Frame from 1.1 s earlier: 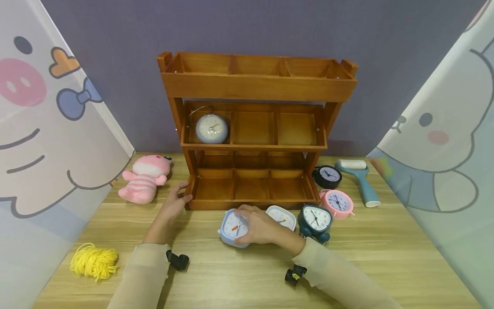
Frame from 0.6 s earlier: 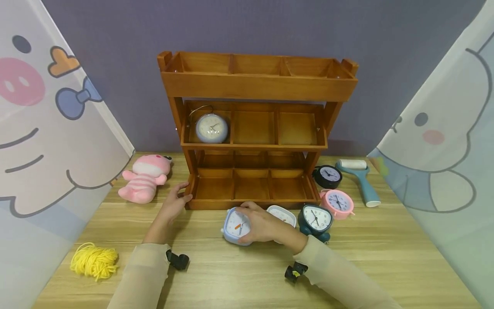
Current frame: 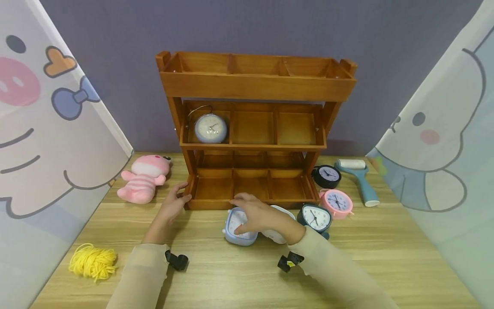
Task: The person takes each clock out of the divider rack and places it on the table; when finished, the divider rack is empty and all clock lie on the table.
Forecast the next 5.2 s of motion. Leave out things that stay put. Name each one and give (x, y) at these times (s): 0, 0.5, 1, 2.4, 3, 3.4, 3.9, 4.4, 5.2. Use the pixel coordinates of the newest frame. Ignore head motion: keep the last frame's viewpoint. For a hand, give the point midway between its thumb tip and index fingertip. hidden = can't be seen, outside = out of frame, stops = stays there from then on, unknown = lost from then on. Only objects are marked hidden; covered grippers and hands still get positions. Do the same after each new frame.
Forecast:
round lavender-blue alarm clock with metal handle: (211, 129) (211, 129) (211, 129) (208, 127) (207, 125) (209, 125) (218, 152) (225, 190) (210, 217)
right hand: (230, 220) (212, 184) (200, 136) (200, 124) (202, 122) (203, 122) (212, 149) (218, 190) (201, 217)

